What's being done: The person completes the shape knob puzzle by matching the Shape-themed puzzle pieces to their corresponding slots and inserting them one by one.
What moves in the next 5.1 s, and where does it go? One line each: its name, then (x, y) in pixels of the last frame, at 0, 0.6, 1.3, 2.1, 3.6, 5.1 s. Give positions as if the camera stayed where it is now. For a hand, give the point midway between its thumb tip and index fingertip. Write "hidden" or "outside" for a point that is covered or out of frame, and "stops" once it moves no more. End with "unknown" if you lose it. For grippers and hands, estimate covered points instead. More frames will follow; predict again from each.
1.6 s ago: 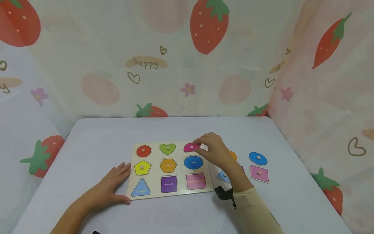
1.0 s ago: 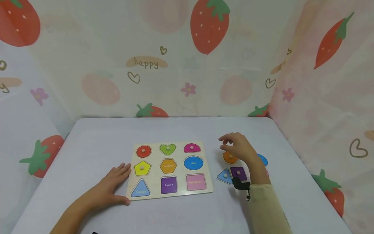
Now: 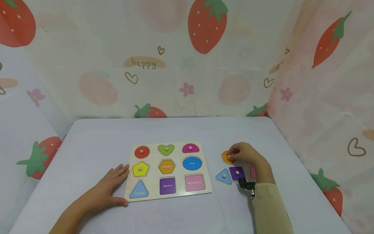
orange hexagon puzzle piece: (228, 157) (223, 151) (196, 149) (168, 159) (166, 166) (167, 166)
right hand: (223, 154) (217, 148) (193, 147) (167, 156) (164, 162) (215, 144)

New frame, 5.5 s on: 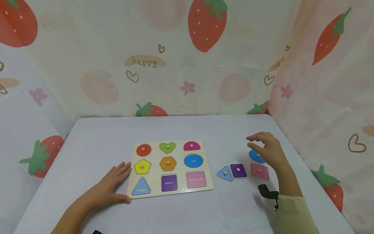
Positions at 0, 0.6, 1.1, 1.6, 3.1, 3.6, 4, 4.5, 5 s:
blue oval puzzle piece: (257, 156) (257, 156) (258, 156) (257, 156) (242, 139) (222, 138) (208, 143) (197, 152) (193, 159)
right hand: (241, 140) (250, 145) (251, 150) (250, 151) (238, 137) (218, 134) (205, 139) (195, 148) (191, 155)

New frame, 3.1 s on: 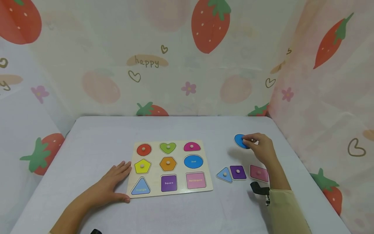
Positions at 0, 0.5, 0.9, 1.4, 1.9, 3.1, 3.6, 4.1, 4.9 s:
blue oval puzzle piece: (243, 141) (222, 139) (209, 144) (198, 153) (193, 159) stops
right hand: (238, 138) (219, 136) (206, 140) (196, 149) (191, 155) (190, 157) (198, 153) (209, 155) (218, 164)

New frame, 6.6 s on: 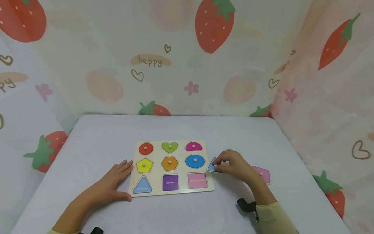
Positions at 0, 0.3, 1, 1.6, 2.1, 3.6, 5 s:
light blue triangle puzzle piece: (214, 166) (201, 163) (172, 164) (151, 168) (143, 173) (140, 187) (140, 186)
right hand: (210, 163) (198, 161) (171, 160) (152, 164) (145, 169) (140, 182) (141, 181)

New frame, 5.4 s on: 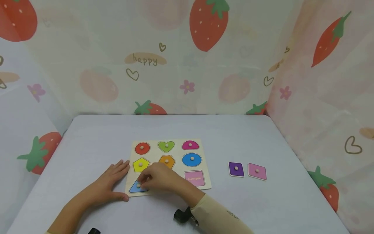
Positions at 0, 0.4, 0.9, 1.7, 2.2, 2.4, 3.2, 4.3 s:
right hand: (141, 180) (152, 169) (173, 158) (205, 156) (218, 154) (222, 154) (230, 160) (230, 165)

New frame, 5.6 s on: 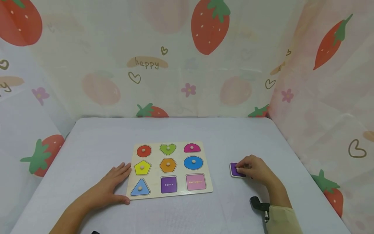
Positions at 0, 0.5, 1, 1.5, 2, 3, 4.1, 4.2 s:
purple square puzzle piece: (237, 170) (234, 166) (228, 160) (213, 153) (191, 158) (174, 171) (168, 182) (168, 182)
right hand: (231, 165) (228, 162) (222, 157) (208, 151) (188, 155) (172, 167) (165, 177) (165, 178)

